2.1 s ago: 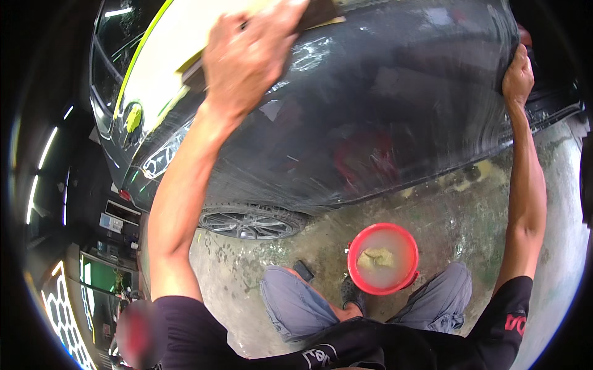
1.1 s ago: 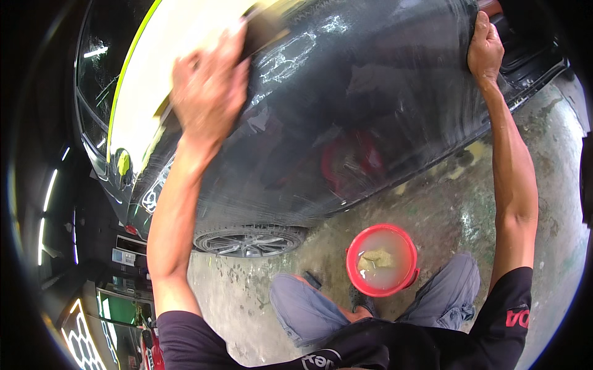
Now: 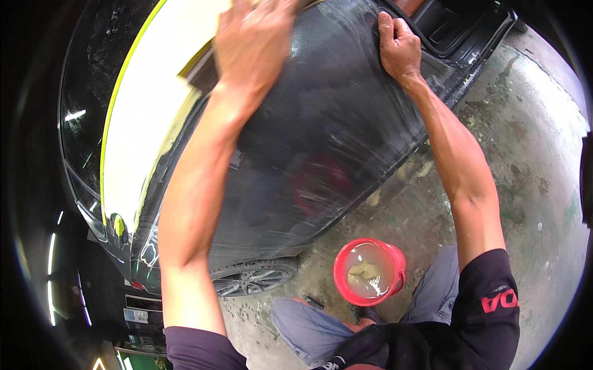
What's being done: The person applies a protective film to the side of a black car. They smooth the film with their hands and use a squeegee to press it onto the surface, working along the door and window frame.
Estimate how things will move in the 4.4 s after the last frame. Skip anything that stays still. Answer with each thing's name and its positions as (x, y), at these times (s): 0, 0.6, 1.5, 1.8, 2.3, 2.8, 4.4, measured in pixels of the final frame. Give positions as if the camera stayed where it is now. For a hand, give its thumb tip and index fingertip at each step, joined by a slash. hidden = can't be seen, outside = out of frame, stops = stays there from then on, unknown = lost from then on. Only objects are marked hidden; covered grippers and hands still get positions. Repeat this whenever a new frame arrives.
long dark sanding block: (241, 42) (252, 34) (266, 16) (276, 11) (224, 70) (191, 122) (255, 26)
left hand: (281, 18)/outside (287, 19)/outside outside outside (245, 67)/(243, 32) (217, 105)/(213, 73) outside
right hand: (379, 17)/(383, 29) (390, 14)/(394, 26) (378, 18)/(385, 30) (378, 16)/(384, 27) (390, 13)/(396, 26) (402, 11)/(401, 19) (381, 16)/(386, 27)

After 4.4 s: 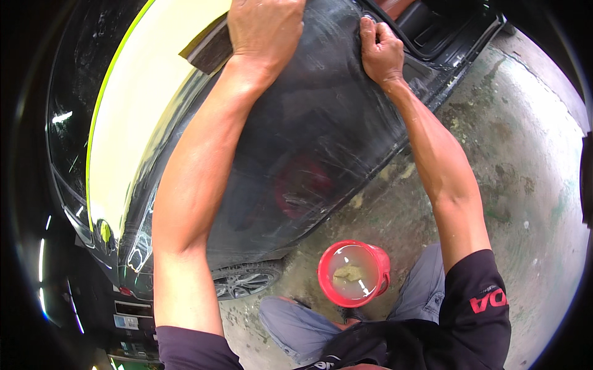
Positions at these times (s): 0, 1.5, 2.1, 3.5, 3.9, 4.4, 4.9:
long dark sanding block: (236, 32) (381, 268) (343, 222) (151, 154) (146, 174) (135, 196) (125, 213)
left hand: (286, 1)/outside (373, 256)/(368, 254) (271, 243)/(265, 234) (163, 238)/(142, 237) stops
right hand: (364, 21)/(369, 31) (370, 247)/(371, 251) (321, 213)/(329, 196) (164, 148)/(140, 170) (156, 166)/(141, 192) (144, 190)/(133, 211) (135, 215)/(125, 231)

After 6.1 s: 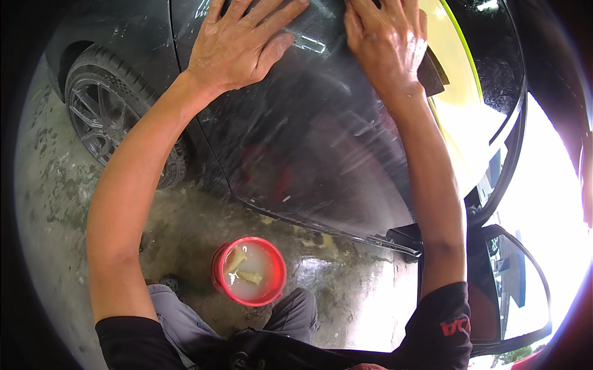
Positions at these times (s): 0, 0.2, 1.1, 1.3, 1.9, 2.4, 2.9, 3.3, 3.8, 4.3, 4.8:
long dark sanding block: (408, 44) (407, 52) (418, 99) (418, 95) (443, 154) (439, 143) (435, 125) (416, 80) (400, 47) (410, 90) (409, 94)
right hand: (369, 20)/outside (381, 34)/outside (387, 83)/(387, 58) (392, 85)/(395, 62) (421, 141)/(424, 130) (420, 137)/(425, 124) (409, 109)/(412, 88) (384, 60)/(379, 24) (352, 8)/outside (389, 80)/(384, 56) (384, 82)/(378, 58)

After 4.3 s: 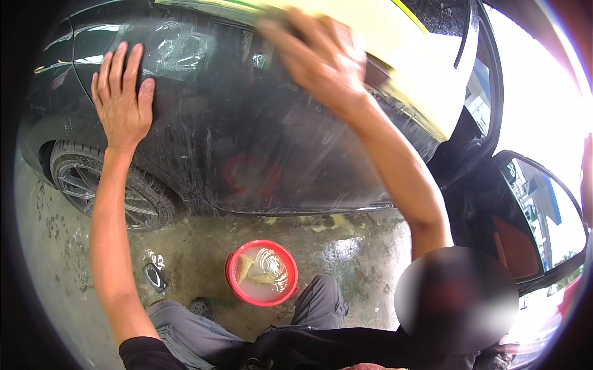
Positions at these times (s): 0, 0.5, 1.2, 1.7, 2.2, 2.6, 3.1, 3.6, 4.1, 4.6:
long dark sanding block: (324, 48) (333, 52) (409, 195) (292, 233) (250, 270) (232, 283) (243, 285) (164, 296) (117, 286) (106, 274)
left hand: (153, 72)/(149, 39) (145, 76)/(140, 40) (390, 128)/(415, 106) (280, 176)/(293, 150) (243, 279)/(241, 256) (252, 274)/(250, 268) (265, 281)/(249, 258) (183, 288)/(175, 262) (123, 269)/(137, 263) (106, 279)/(108, 247)
right hand: (301, 49)/(277, 31) (302, 53)/(275, 36) (404, 187)/(422, 188) (308, 216)/(318, 215) (254, 263)/(257, 267) (262, 244)/(263, 249) (434, 123)/(433, 142) (371, 82)/(373, 114) (153, 220)/(167, 221) (111, 259)/(114, 267)

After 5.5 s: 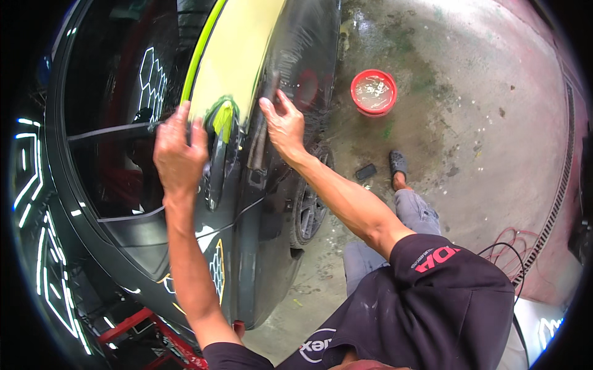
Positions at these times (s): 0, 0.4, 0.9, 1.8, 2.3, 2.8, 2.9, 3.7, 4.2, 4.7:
long dark sanding block: (262, 134) (252, 116) (277, 19) outside outside outside outside (273, 34) outside (264, 70)
left hand: (199, 124)/(188, 105) (202, 66)/(200, 44) (198, 83)/(198, 60) unknown
right hand: (263, 102)/(280, 92) (250, 101)/(264, 90) (279, 5)/(288, 6) outside outside outside outside (274, 19)/(283, 20) outside (264, 50)/(279, 43)

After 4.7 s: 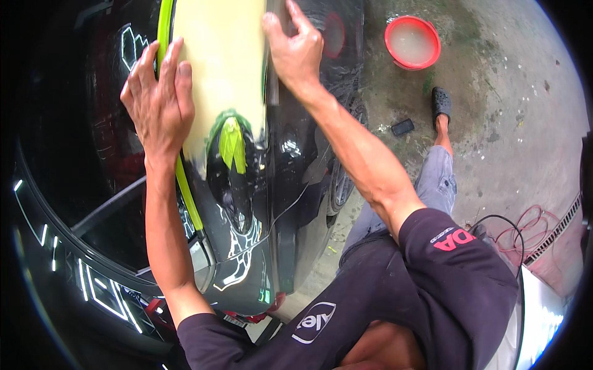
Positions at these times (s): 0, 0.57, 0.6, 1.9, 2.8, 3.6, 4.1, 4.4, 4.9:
long dark sanding block: (275, 46) (272, 79) (275, 64) outside outside outside (274, 55) (277, 54) (274, 88)
left hand: (184, 66)/(181, 39) (182, 67)/(176, 41) (182, 67)/(176, 41) (189, 121)/(181, 91) (182, 84)/(176, 56) (188, 104)/(181, 73) (180, 68)/(177, 44) (185, 61)/(178, 36) (180, 66)/(176, 43)
right hand: (269, 18)/(292, 2) (259, 74)/(280, 48) (261, 57)/(282, 33) unknown

